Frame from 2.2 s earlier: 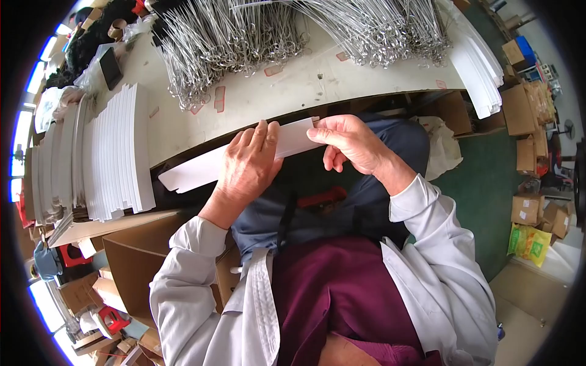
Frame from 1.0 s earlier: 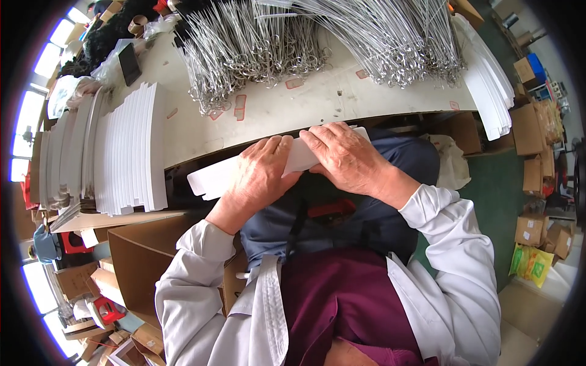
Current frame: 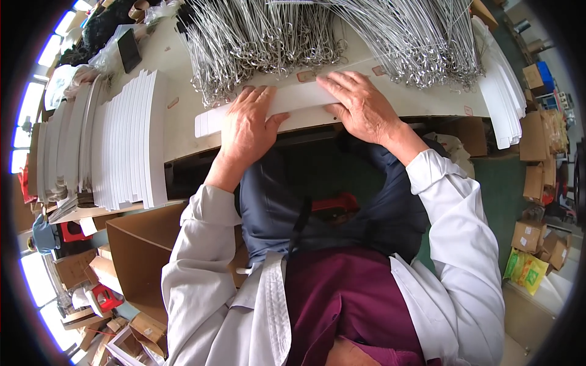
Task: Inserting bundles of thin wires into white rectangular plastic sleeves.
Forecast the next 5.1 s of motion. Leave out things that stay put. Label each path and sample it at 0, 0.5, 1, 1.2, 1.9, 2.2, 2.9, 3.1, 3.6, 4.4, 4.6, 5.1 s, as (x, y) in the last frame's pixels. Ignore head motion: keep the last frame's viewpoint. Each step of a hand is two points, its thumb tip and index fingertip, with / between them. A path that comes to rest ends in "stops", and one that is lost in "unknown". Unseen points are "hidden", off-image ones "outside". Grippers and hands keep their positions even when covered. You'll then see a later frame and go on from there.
long white box sleeve: (286, 99) (291, 111) (291, 116) (302, 145) (301, 184) (307, 189) (310, 198) (313, 201) (318, 203) (317, 202) (314, 203) (307, 199)
left hand: (283, 116)/(271, 88) (293, 138)/(280, 103) (230, 147)/(217, 121) (241, 175)/(230, 145) (302, 193)/(285, 169) (313, 200)/(300, 161) (323, 203)/(310, 172) (326, 201)/(314, 180) (330, 204)/(312, 172) (327, 204)/(311, 183) (325, 204)/(309, 182) (316, 200)/(303, 176)
right hand: (329, 106)/(321, 80) (297, 140)/(293, 99) (349, 123)/(353, 88) (361, 127)/(353, 107) (328, 170)/(332, 146) (326, 170)/(320, 174) (319, 193)/(325, 199) (318, 194)/(316, 176) (322, 192)/(321, 186) (318, 176)/(322, 185) (317, 180)/(324, 188) (309, 200)/(310, 178)

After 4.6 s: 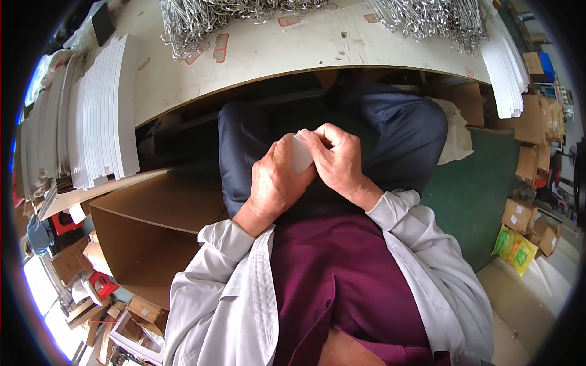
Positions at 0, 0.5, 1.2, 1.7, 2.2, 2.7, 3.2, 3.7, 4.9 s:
long white box sleeve: (299, 157) (292, 154) (203, 150) (151, 93) (149, 86) stops
left hand: (313, 161)/(294, 136) (303, 157)/(288, 130) (224, 145)/(193, 123) (156, 45)/(133, 59) (228, 7)/outside outside outside unknown
right hand: (304, 134)/(311, 143) (294, 156)/(295, 131) (304, 81)/(306, 67) (324, 51)/(322, 49) (321, 54)/(320, 49) (322, 55)/(321, 48) (223, 24)/outside (212, 13)/outside outside

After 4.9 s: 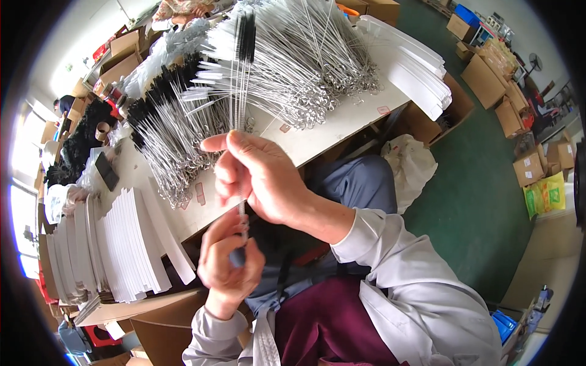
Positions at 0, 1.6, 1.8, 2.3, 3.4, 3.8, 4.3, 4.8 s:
bunch of black-bristled wire brushes: (240, 114) (320, 57) (315, 52) (306, 52) (251, 185) (255, 185) (250, 197) (252, 205)
bunch of white-bristled wire brushes: hidden (278, 17) (203, 4) (79, 82) (234, 202) (252, 200) (245, 208) (248, 216)
left hand: (249, 239)/(240, 236) (265, 19)/(271, 10) outside (37, 108)/(50, 84) (185, 190)/(191, 184) (188, 198)/(188, 197) (177, 197)/(185, 195) (180, 202)/(187, 201)
right hand: (233, 131)/(205, 143) (314, 65)/(300, 73) (302, 58)/(290, 66) (293, 58)/(283, 70) (257, 198)/(255, 209) (268, 195)/(273, 197) (267, 209)/(267, 213) (271, 217)/(272, 231)

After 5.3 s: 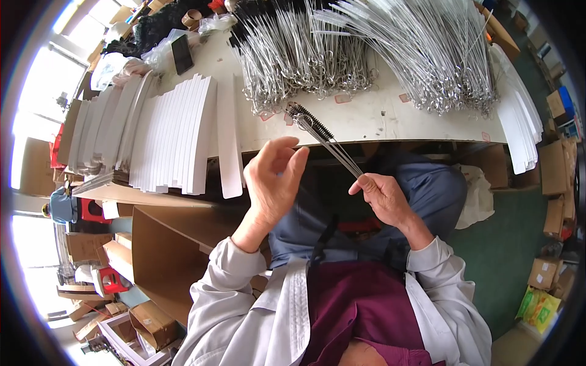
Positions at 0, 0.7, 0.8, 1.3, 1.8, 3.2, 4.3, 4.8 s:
long white box sleeve: (228, 134) (228, 134) (225, 130) (199, 127) (196, 124) (293, 149) (315, 202) (317, 208)
bunch of black-bristled wire brushes: (345, 156) (342, 150) (339, 151) (327, 166) (317, 186) hidden hidden hidden
bunch of white-bristled wire brushes: (345, 163) (343, 155) (339, 156) (328, 171) (327, 195) hidden hidden hidden
left hand: (308, 152)/(299, 140) (259, 147)/(238, 137) (247, 152)/(218, 144) (220, 147)/(226, 140) (227, 129)/(229, 118) (341, 194)/(340, 183) (336, 206)/(329, 176) (339, 212)/(329, 180)
right hand: (359, 178)/(353, 194) (358, 174)/(352, 159) (357, 173)/(351, 159) (349, 188)/(342, 173) (346, 206)/(339, 192) (355, 162)/(357, 169) (356, 187)/(363, 160) (357, 191)/(348, 184)

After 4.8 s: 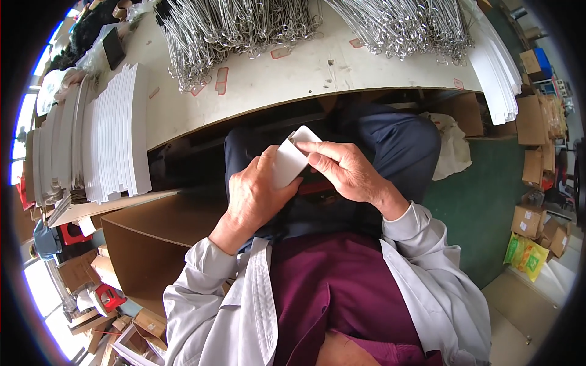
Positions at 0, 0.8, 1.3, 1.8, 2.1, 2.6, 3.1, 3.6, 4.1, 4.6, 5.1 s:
long white box sleeve: (266, 181) (268, 185) (273, 186) (275, 188) (276, 189) (283, 180) (288, 174) (292, 175) (290, 181) (292, 181) (287, 184)
left hand: (295, 180)/(277, 147) (299, 182)/(285, 150) (305, 188)/(289, 153) (305, 191)/(290, 159) (305, 191)/(291, 158) (309, 186)/(290, 149) (312, 178)/(293, 139) (311, 183)/(302, 150) (313, 186)/(298, 156) (310, 187)/(299, 156) (310, 189)/(293, 160)
right hand: (308, 155)/(299, 148) (319, 139)/(313, 137) (326, 140)/(325, 133) (315, 155)/(316, 148) (318, 155)/(316, 150) (323, 151)/(320, 132) (316, 156)/(312, 137) (322, 157)/(312, 149) (315, 172)/(308, 158) (315, 170)/(311, 165) (300, 179)/(297, 162)

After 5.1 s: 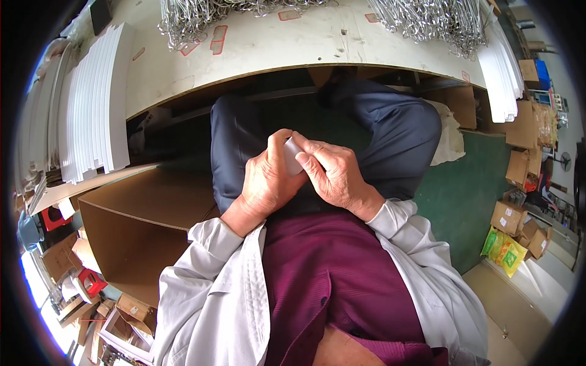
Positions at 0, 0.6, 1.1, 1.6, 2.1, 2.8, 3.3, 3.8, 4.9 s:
long white box sleeve: (291, 159) (293, 158) (288, 155) (272, 153) (151, 125) (125, 75) stops
flat white box sleeve: hidden hidden hidden hidden hidden (499, 66) (496, 64) (501, 88) (276, 90)
left hand: (305, 165)/(290, 133) (307, 165)/(290, 136) (302, 161)/(284, 133) (295, 158)/(277, 133) (160, 114)/(153, 108) (112, 77)/(103, 60) (232, 103)/(229, 67) (309, 103)/(315, 72) (311, 104)/(325, 60)
right hand: (299, 153)/(296, 135) (306, 140)/(304, 145) (299, 155)/(296, 134) (292, 151)/(287, 133) (299, 95)/(296, 88) (485, 96)/(502, 89) (497, 103)/(509, 94) (519, 137)/(525, 125) (361, 110)/(373, 69)

